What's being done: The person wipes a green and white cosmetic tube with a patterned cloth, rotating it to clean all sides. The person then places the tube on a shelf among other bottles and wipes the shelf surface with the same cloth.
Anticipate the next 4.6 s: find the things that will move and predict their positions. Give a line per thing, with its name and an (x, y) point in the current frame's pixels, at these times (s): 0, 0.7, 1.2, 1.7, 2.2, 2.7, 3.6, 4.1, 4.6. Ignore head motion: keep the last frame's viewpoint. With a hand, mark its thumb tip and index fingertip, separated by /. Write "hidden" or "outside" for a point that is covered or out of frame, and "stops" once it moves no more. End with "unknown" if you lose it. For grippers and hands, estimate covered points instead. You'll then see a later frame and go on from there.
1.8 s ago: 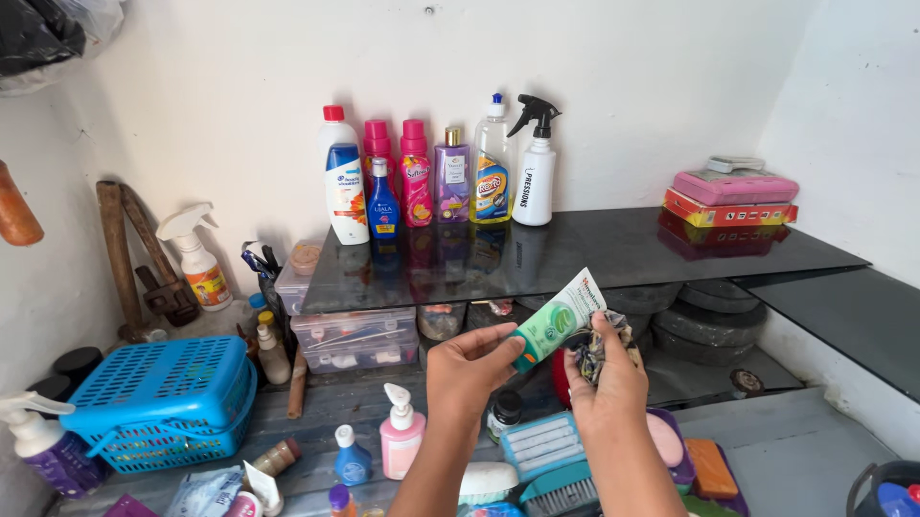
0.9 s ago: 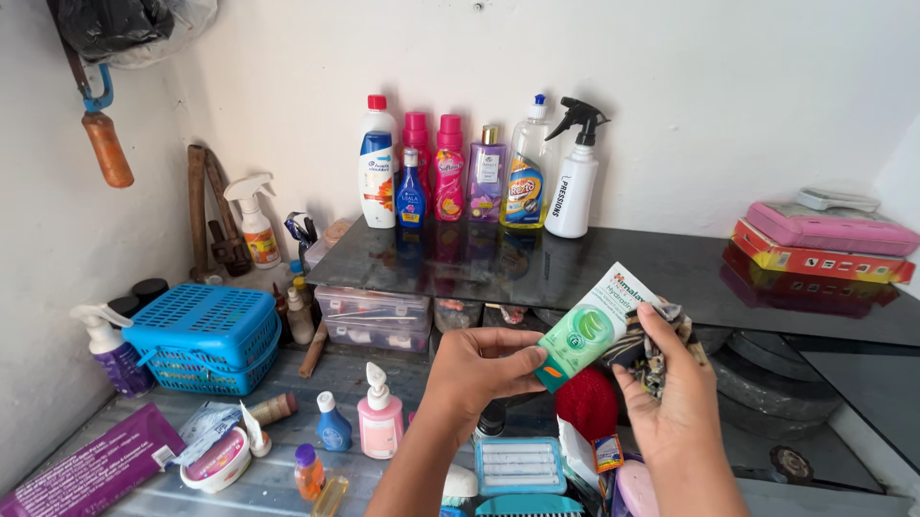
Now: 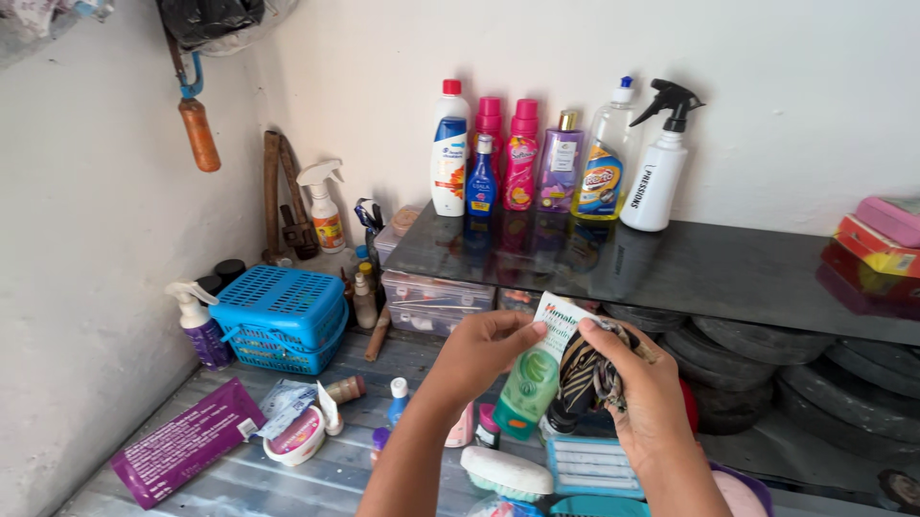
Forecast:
green and white cosmetic tube: (539, 365) (473, 291) (436, 316) (460, 380) (463, 379) (497, 328) (497, 276) (484, 265) (484, 256)
patterned striped cloth: (592, 373) (482, 327) (524, 369) (501, 396) (514, 419) (569, 402) (503, 422) (492, 413) (469, 373)
left hand: (544, 326)/(548, 335) (459, 284)/(463, 291) (409, 281)/(420, 285) (483, 338)/(498, 345) (492, 336)/(509, 339) (494, 288)/(498, 290) (459, 252)/(466, 257) (447, 247)/(448, 251) (469, 245)/(471, 252)
right hand: (590, 328)/(585, 323) (467, 336)/(478, 284) (544, 342)/(543, 332) (531, 336)/(508, 309) (548, 356)/(547, 369) (590, 320)/(610, 284) (531, 318)/(518, 270) (510, 315)/(496, 274) (482, 314)/(474, 260)

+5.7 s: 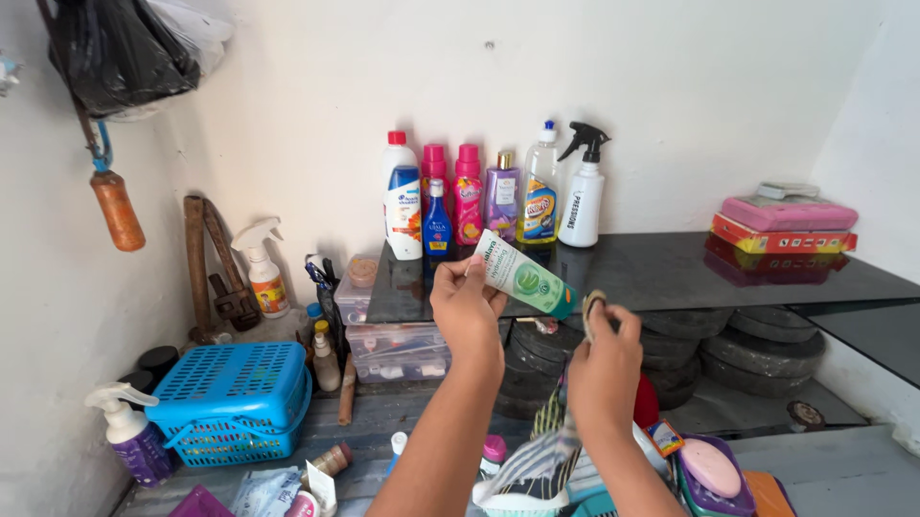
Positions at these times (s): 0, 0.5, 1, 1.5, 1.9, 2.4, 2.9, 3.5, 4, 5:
green and white cosmetic tube: (523, 277) (548, 277) (561, 282) (598, 282) (661, 323) (657, 327) (563, 292) (524, 313) (479, 295) (521, 318)
patterned striped cloth: (551, 431) (581, 407) (614, 409) (654, 411) (686, 416) (716, 403) (551, 336) (509, 329) (493, 373) (583, 330)
left hand: (473, 261)/(480, 267) (503, 250)/(505, 260) (520, 258)/(519, 266) (561, 258)/(562, 266) (618, 297)/(613, 300) (617, 312)/(616, 314) (500, 291)/(518, 298) (478, 298)/(488, 304) (448, 280)/(461, 289) (487, 301)/(494, 301)
right hand: (586, 344)/(584, 284) (611, 329)/(603, 281) (623, 326)/(613, 280) (626, 326)/(651, 282) (696, 359)/(705, 346) (739, 342)/(735, 334) (553, 370)/(543, 317) (512, 361)/(506, 310) (499, 325)/(488, 282) (591, 278)/(599, 244)

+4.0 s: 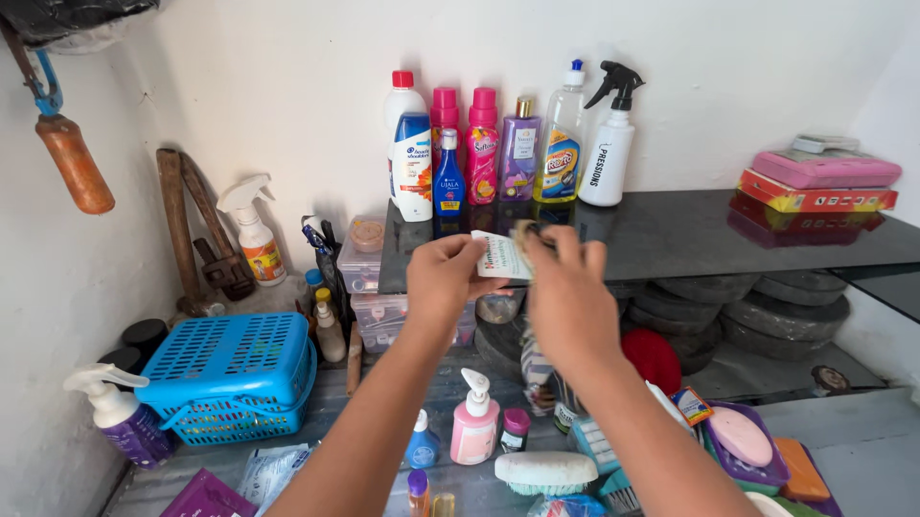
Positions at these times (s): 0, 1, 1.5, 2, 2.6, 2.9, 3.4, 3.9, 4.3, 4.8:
green and white cosmetic tube: (515, 258) (562, 284) (559, 278) (595, 277) (602, 287) (564, 316) (529, 304) (554, 331) (545, 346) (542, 331)
patterned striped cloth: (535, 345) (629, 296) (607, 400) (644, 395) (614, 371) (592, 398) (583, 418) (598, 436) (634, 411) (594, 427)
left hand: (479, 241)/(493, 251) (524, 265)/(529, 265) (519, 264)/(524, 261) (571, 256)/(577, 255) (571, 249)/(560, 245) (541, 275)/(531, 268) (477, 265)/(471, 266) (506, 281)/(515, 298) (510, 286)/(536, 312) (491, 274)/(526, 298)
right hand: (540, 292)/(527, 244) (641, 239)/(651, 199) (613, 343)/(595, 283) (621, 306)/(595, 251) (622, 319)/(613, 285) (576, 310)/(564, 279) (586, 335)/(567, 323) (606, 330)/(605, 339) (691, 303)/(670, 304) (595, 357)/(589, 331)

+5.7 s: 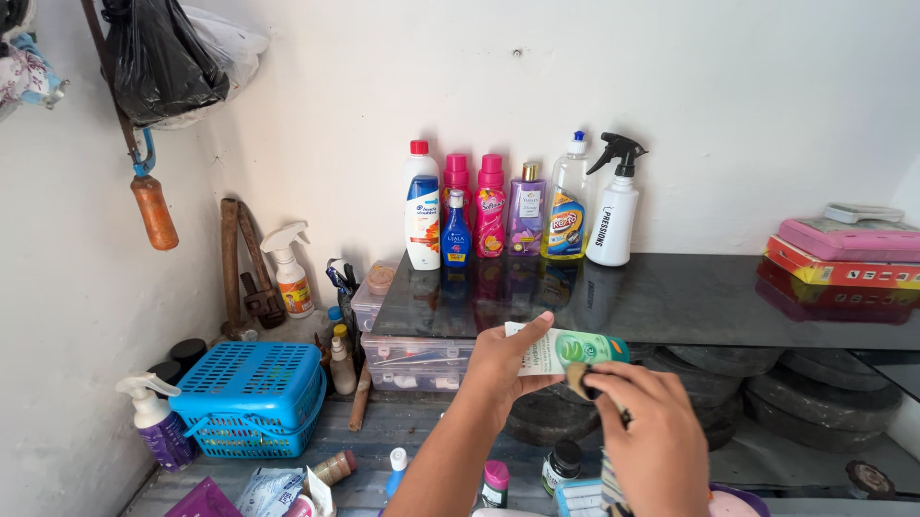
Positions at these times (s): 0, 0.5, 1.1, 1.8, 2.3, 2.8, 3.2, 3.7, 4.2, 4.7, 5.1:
green and white cosmetic tube: (566, 350) (590, 347) (562, 356) (532, 392) (533, 324) (567, 273) (573, 272) (543, 294) (533, 301) (536, 302) (542, 299)
patterned striped cloth: (586, 383) (651, 451) (652, 446) (525, 336) (571, 401) (528, 388) (525, 277) (648, 344) (658, 336) stops
left hand: (547, 314)/(552, 332) (537, 307)/(570, 329) (519, 296)/(548, 327) (514, 302)/(516, 337) (515, 257)/(517, 284) (505, 243)/(525, 261) (515, 236)/(532, 260) (500, 263)/(518, 280) (520, 297)/(493, 280) (523, 324)/(506, 292) (525, 321)/(508, 290)
right hand: (600, 397)/(592, 375) (647, 389)/(642, 362) (650, 334)/(623, 307) (547, 367)/(500, 349) (562, 351)/(531, 299) (542, 327)/(513, 271) (550, 315)/(533, 258) (636, 263)/(605, 240) (589, 309)/(562, 273) (572, 311)/(545, 286) (582, 306)/(555, 291)

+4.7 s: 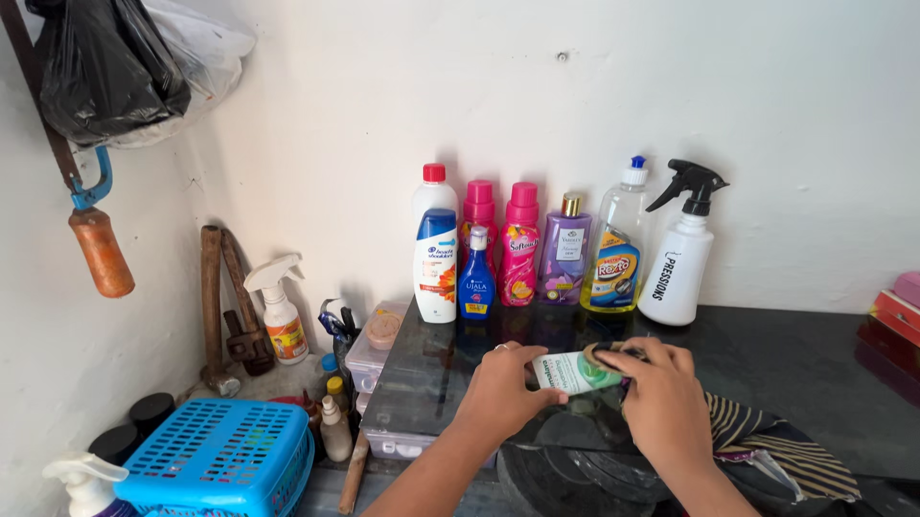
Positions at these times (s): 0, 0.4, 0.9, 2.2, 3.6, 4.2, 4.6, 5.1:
green and white cosmetic tube: (581, 372) (588, 368) (575, 364) (591, 361) (589, 382) (594, 376) (592, 379) (591, 391)
patterned striped cloth: (747, 438) (758, 442) (741, 430) (746, 433) (761, 450) (774, 445) (734, 428) (751, 451)
left hand: (564, 404)/(540, 354) (566, 397)/(543, 351) (563, 391)/(536, 338) (566, 411)/(538, 364) (545, 383)/(554, 363) (538, 382)/(545, 380) (574, 398)/(544, 387) (567, 421)/(544, 361)
right hand: (631, 389)/(593, 351) (645, 383)/(607, 359) (615, 375)/(588, 347) (606, 406)/(566, 384) (609, 369)/(584, 345) (647, 395)/(612, 355) (665, 375)/(637, 356) (717, 411)/(684, 390)

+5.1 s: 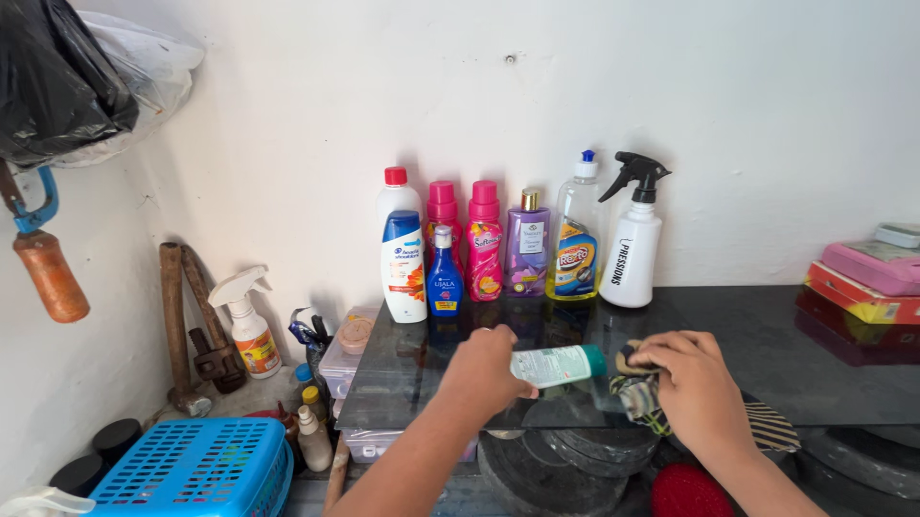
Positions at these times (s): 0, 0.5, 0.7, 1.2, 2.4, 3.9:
green and white cosmetic tube: (553, 366) (576, 348) (569, 340) (560, 329) (546, 410) (523, 431)
patterned striped cloth: (697, 406) (712, 409) (707, 408) (622, 445) outside outside
left hand: (533, 396)/(508, 342) (549, 332)/(567, 354) (537, 309)/(573, 336) (525, 300)/(543, 334) (491, 359)/(532, 413) (462, 356)/(481, 411)
right hand: (667, 373)/(637, 358) (625, 405)/(594, 324) (619, 413)/(583, 337) (619, 415)/(571, 367) (618, 479)/(544, 406) (675, 513)/(603, 400)

